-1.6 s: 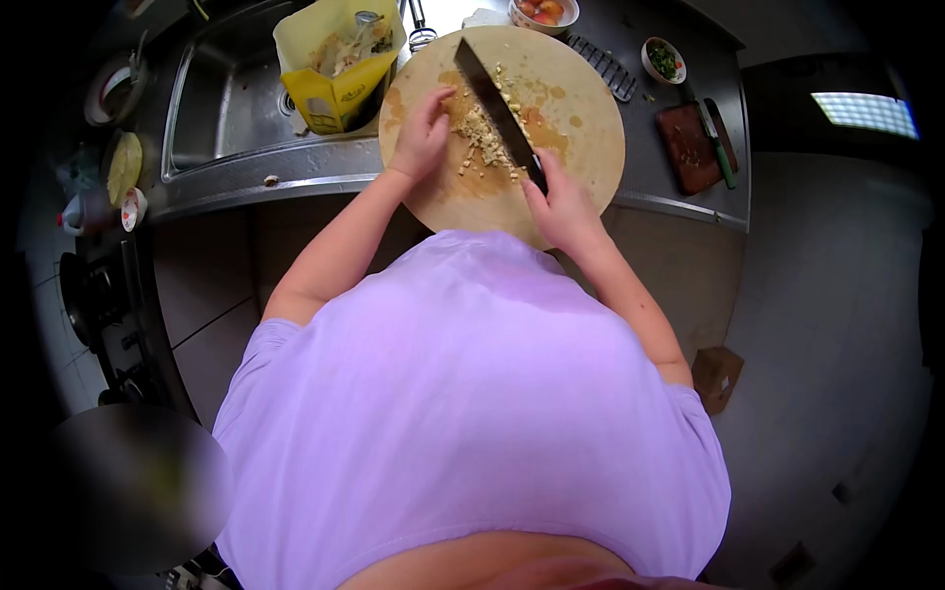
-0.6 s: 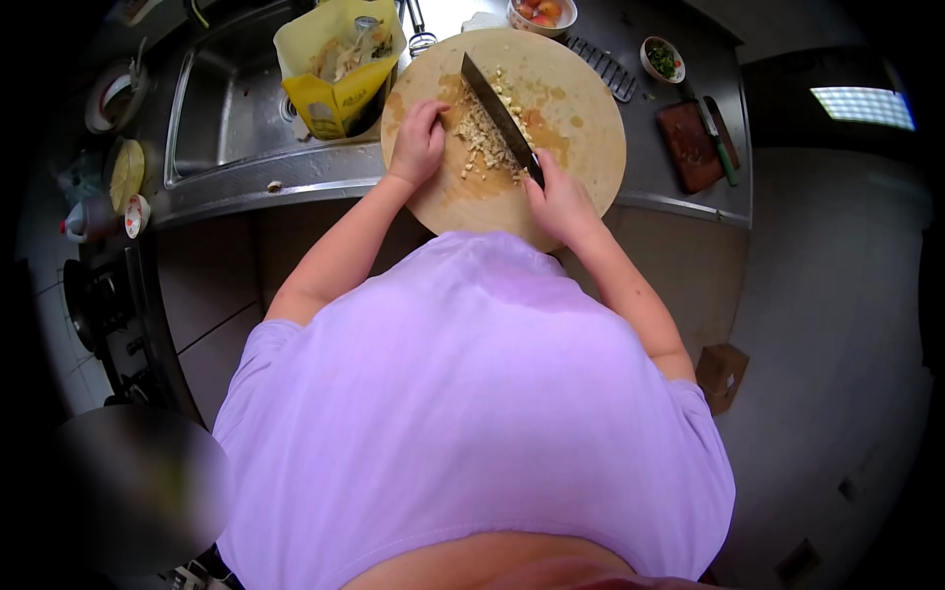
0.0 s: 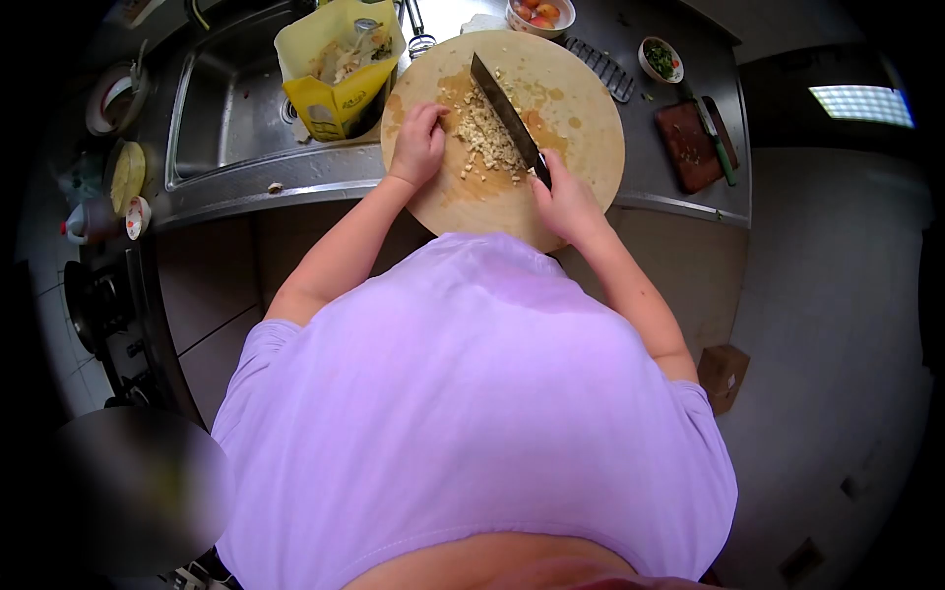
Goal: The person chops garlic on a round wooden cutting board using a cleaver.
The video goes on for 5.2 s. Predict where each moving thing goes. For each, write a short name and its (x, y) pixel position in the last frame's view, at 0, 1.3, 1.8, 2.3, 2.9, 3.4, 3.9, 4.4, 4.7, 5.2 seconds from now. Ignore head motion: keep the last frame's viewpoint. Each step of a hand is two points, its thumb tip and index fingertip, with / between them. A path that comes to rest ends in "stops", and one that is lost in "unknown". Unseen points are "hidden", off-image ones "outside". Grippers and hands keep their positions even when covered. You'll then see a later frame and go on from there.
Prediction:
cleaver with black handle: (511, 119) (525, 105) (535, 107) (539, 111) (544, 103) (558, 110) (518, 117) (482, 181) (512, 123) (540, 96)
pile of chopped garlic: (489, 130) (489, 130) (489, 130) (489, 130) (489, 130) (489, 130) (489, 128) (492, 121) (494, 95) (498, 118)
right hand: (535, 179)/(544, 155) (546, 172)/(554, 148) (554, 171)/(563, 149) (558, 172)/(568, 149) (564, 165)/(574, 141) (572, 171)/(584, 150) (529, 179)/(542, 152) (543, 221)/(530, 191) (565, 176)/(554, 151) (574, 150)/(571, 126)

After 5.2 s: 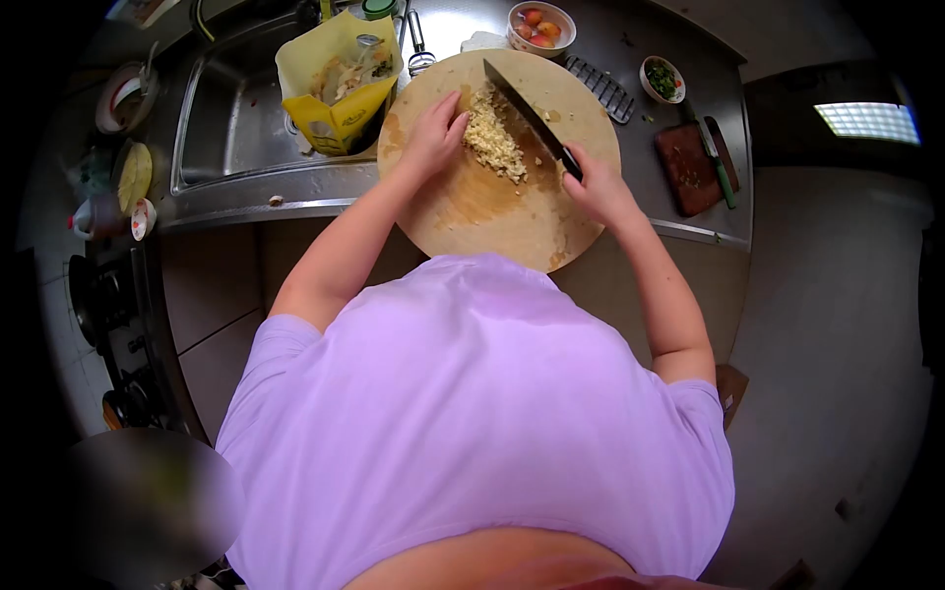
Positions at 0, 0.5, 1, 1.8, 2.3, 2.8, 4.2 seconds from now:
cleaver with black handle: (534, 119) (543, 158) (518, 146) stops
pile of chopped garlic: (493, 140) (514, 158) (494, 154) stops
left hand: (464, 116)/(460, 94) (503, 155)/(513, 137) (447, 132)/(455, 122) stops
right hand: (567, 175)/(565, 150) (553, 229)/(562, 198) (530, 217)/(539, 184) (537, 217)/(546, 185) (544, 217)/(549, 186) stops

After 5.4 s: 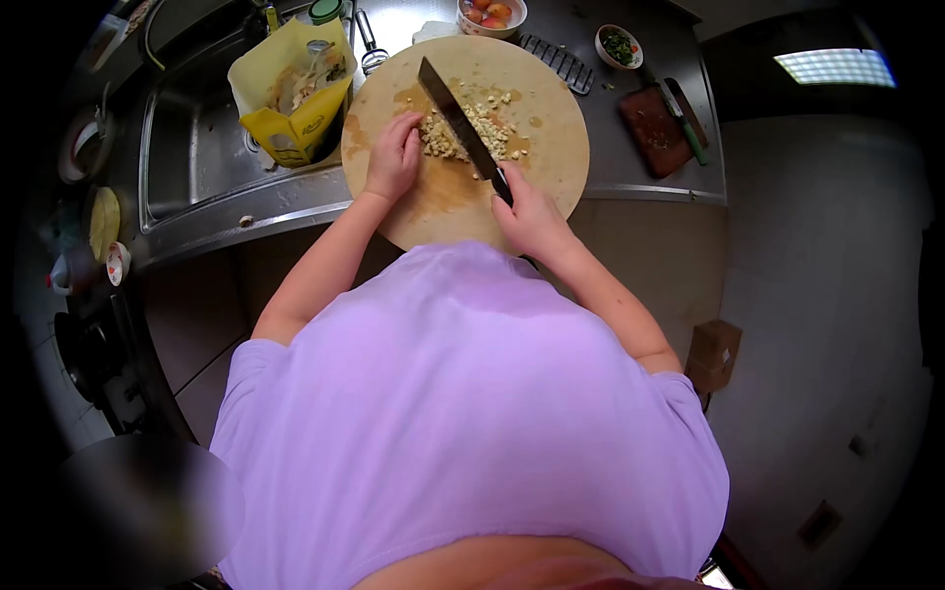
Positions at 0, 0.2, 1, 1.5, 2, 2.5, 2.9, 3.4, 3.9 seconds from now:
cleaver with black handle: (464, 130) (456, 134) (457, 131) (472, 123) (469, 126) (500, 124) (510, 125) (526, 112) (516, 115)
right hand: (498, 198)/(501, 167) (491, 201)/(492, 169) (488, 201)/(490, 170) (502, 188)/(505, 160) (501, 192)/(505, 161) (526, 188)/(531, 158) (534, 187)/(539, 159) (540, 175)/(547, 150) (537, 184)/(542, 158)

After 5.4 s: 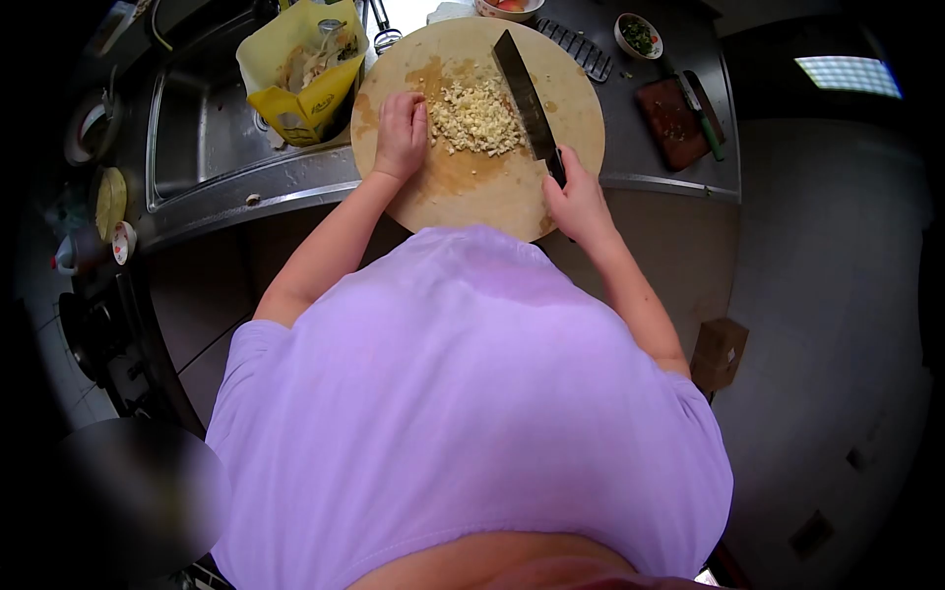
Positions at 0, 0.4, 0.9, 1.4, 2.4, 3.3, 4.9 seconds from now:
cleaver with black handle: (529, 105) (527, 108) (501, 103) (433, 124) (457, 117) (471, 109) hidden
left hand: (423, 107)/(420, 98) (422, 109)/(422, 100) (408, 104)/(410, 97) (387, 131)/(390, 121) (379, 134)/(374, 129) (389, 133)/(387, 124) (393, 133)/(392, 123)
right hand: (548, 177)/(553, 152) (549, 175)/(553, 151) (531, 179)/(533, 150) (480, 188)/(477, 156) (501, 178)/(498, 151) (504, 176)/(507, 146) unknown

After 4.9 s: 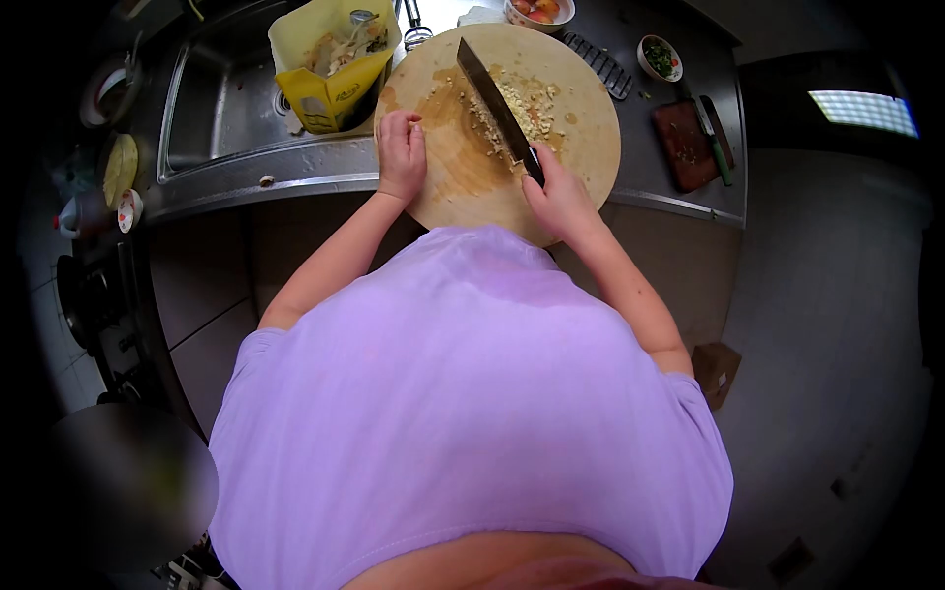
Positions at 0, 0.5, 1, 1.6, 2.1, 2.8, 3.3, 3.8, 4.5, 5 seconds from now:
cleaver with black handle: hidden (501, 115) (496, 119) (513, 115) (526, 105) (528, 112) (569, 104) (529, 101) (525, 114) (536, 124)
pile of chopped garlic: (517, 114) (517, 114) (517, 114) (517, 114) (517, 114) (517, 114) (517, 114) (517, 114) (504, 129) (500, 130)

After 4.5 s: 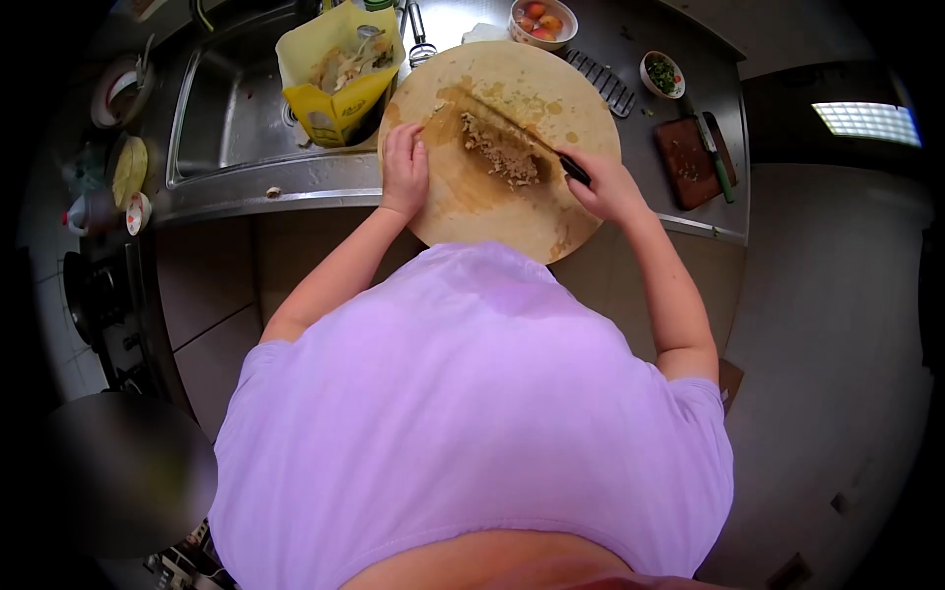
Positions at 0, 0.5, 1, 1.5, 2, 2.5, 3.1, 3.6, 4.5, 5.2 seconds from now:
cleaver with black handle: (524, 134) (535, 145) (530, 153) (512, 143) (530, 145) (536, 140) (504, 143) (483, 151) (486, 151) (494, 152)
left hand: (420, 143)/(420, 128) (462, 118)/(465, 101) (456, 140)/(464, 125) unknown
right hand: (576, 179)/(566, 150) (559, 214)/(559, 180) (539, 226)/(549, 196) (529, 214)/(535, 181) (545, 209)/(552, 182) (549, 207)/(553, 182) (527, 211)/(530, 183) (513, 218)/(515, 189) (516, 218)/(518, 190) (522, 217)/(523, 188)

